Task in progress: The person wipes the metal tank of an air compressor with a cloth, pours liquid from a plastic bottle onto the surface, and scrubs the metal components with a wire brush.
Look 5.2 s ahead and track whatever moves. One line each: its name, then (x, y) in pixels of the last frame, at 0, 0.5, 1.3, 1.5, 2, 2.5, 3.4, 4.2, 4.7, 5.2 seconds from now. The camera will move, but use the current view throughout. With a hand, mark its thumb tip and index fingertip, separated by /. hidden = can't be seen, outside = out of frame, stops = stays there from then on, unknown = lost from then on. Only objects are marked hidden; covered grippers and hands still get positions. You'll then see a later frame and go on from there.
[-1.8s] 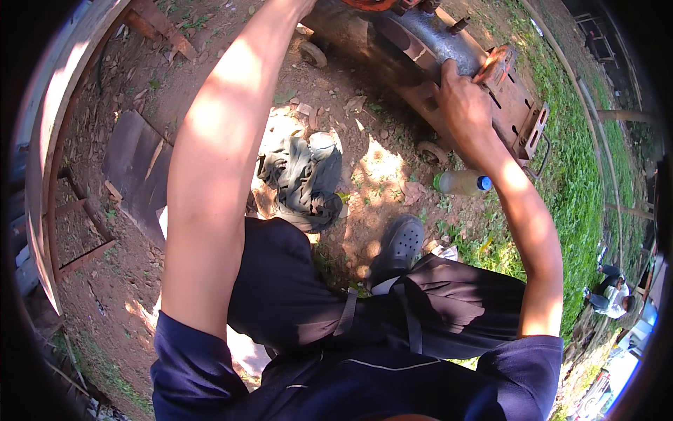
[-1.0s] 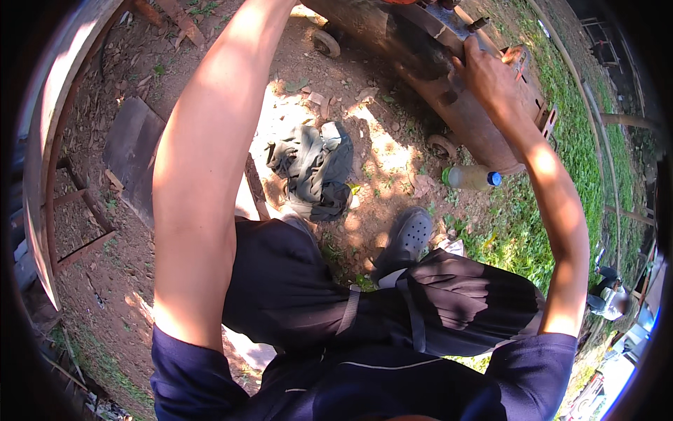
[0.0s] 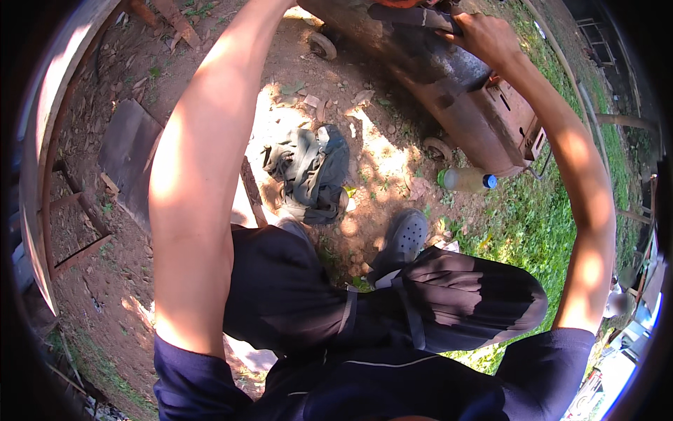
wooden-handled wire brush: (426, 19) (463, 50) (445, 89) (460, 43) (444, 70) (418, 51) (417, 60) (466, 43) (462, 55) (473, 28)
right hand: (441, 44)/(458, 32) (469, 61)/(487, 47) (423, 97)/(419, 114) (429, 64)/(424, 83) (428, 77)/(427, 100) (401, 73)/(411, 88) (407, 75)/(417, 93) (441, 55)/(426, 80) (445, 37)/(416, 49) (455, 25)/(428, 24)

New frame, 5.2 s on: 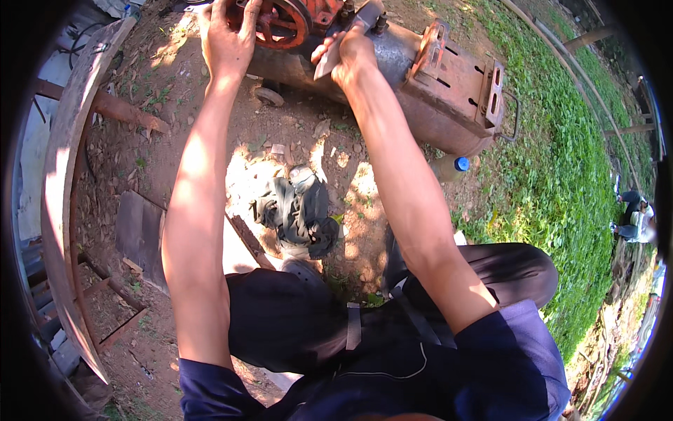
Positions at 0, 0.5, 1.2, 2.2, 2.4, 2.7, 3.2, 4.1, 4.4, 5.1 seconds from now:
wooden-handled wire brush: (352, 35) (364, 90) (383, 173) stops
dark grey-green cloth: (296, 213) (296, 213) (301, 216) (329, 193) (329, 180) (309, 175) (318, 166) (343, 122) (329, 127) (325, 118)
left hand: outside (253, 34)/(239, 29) (282, 188)/(267, 193) (329, 148)/(318, 140) (310, 117)/(309, 123) (279, 101)/(269, 103) (318, 93)/(303, 78) (398, 76)/(383, 52) (325, 62)/(315, 50) (387, 84)/(395, 57)
right hand: (363, 30)/(338, 43) (356, 97)/(358, 117) (377, 184)/(391, 174) (346, 108)/(332, 125) (353, 92)/(333, 104) (317, 122)/(316, 113) (351, 54)/(360, 42) (413, 21)/(422, 19) (415, 20)/(424, 19) (419, 20)/(425, 19)

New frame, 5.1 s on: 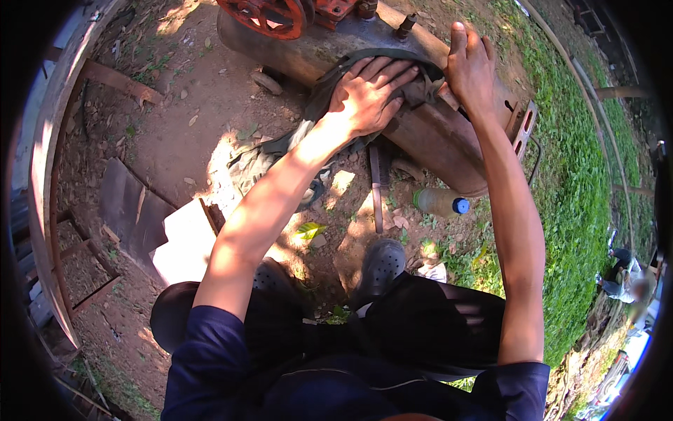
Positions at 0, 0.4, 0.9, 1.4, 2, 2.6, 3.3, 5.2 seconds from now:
dark grey-green cloth: (310, 132) (321, 140) (328, 149) (327, 138) (325, 146) (338, 127) (315, 131) (291, 130)
left hand: (398, 95)/(413, 66) (382, 70)/(370, 35) (382, 83)/(382, 49) (379, 55)/(341, 25) (387, 74)/(374, 41) (399, 55)/(394, 6) (376, 61)/(359, 30) (272, 14)/outside
right hand: (453, 28)/(460, 28) (446, 27)/(460, 28) (421, 28)/(438, 17) (411, 31)/(431, 17) (412, 32)/(425, 21) (414, 30)/(428, 15) (416, 27)/(431, 16) (439, 27)/(448, 27)

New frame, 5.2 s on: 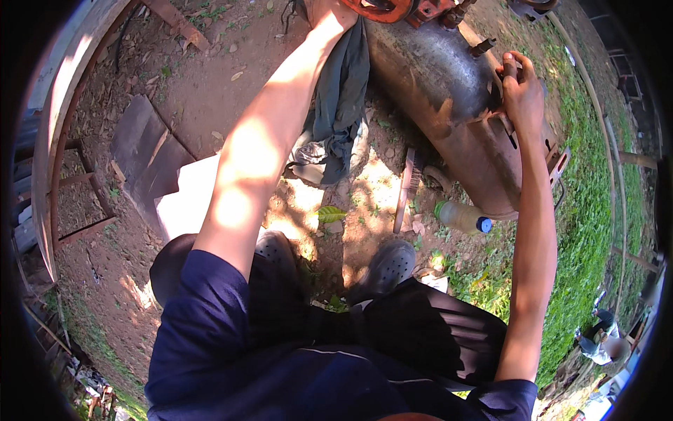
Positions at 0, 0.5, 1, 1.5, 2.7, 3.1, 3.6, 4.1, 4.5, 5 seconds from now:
dark grey-green cloth: (336, 111) (344, 116) (331, 107) (335, 116) (328, 105) (336, 117) (331, 110) (328, 119) (318, 117) (331, 116)
left hand: outside (377, 10)/outside (426, 65)/(416, 32) (420, 78)/(406, 42) (414, 44)/(395, 15) (435, 72)/(422, 41) (406, 67)/(396, 43) (392, 66)/(372, 48) (387, 51)/(380, 49) (408, 96)/(401, 75)

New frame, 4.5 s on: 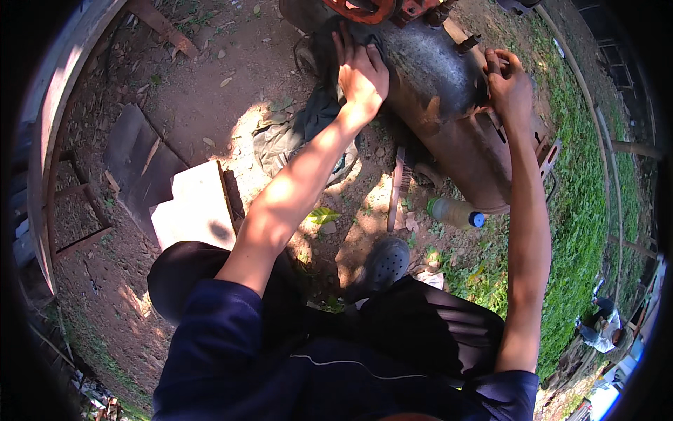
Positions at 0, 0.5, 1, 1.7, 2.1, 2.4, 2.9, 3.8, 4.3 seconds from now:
dark grey-green cloth: (313, 118) (326, 117) (328, 111) (319, 123) (310, 125) (317, 128) (321, 93) (320, 118) (323, 108)
left hand: (379, 52)/(373, 50) (401, 95)/(393, 75) outside (339, 11)/outside (342, 26)/(326, 17) (340, 23)/(325, 9) outside (407, 75)/(408, 56) (334, 7)/outside

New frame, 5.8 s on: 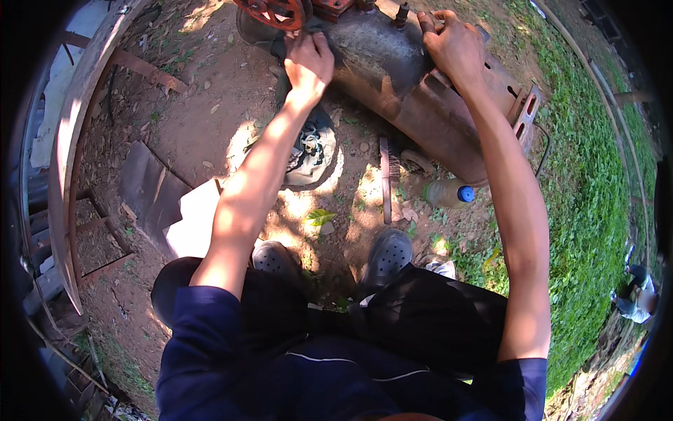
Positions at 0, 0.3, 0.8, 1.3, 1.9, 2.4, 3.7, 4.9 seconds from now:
dark grey-green cloth: (305, 137) (285, 142) (281, 133) (285, 128) (301, 157) (309, 184) (289, 175) (289, 175)
plastic bottle with blue cap: (449, 193) (449, 193) (449, 193) (449, 193) (452, 187) (404, 167) (342, 135) (438, 185)
left hand: (320, 36)/(312, 29) (403, 90)/(400, 67) (409, 95)/(412, 72) (396, 86)/(402, 66) (376, 169)/(366, 168) (348, 151)/(346, 142) (291, 95)/(276, 101) (396, 185)/(378, 176)
right hand: (418, 18)/(436, 14) (422, 20)/(433, 19) (429, 28)/(430, 24) (426, 158)/(438, 157) (427, 203)/(450, 189) (385, 180)/(405, 160) (342, 110)/(333, 119) (412, 187)/(451, 178)

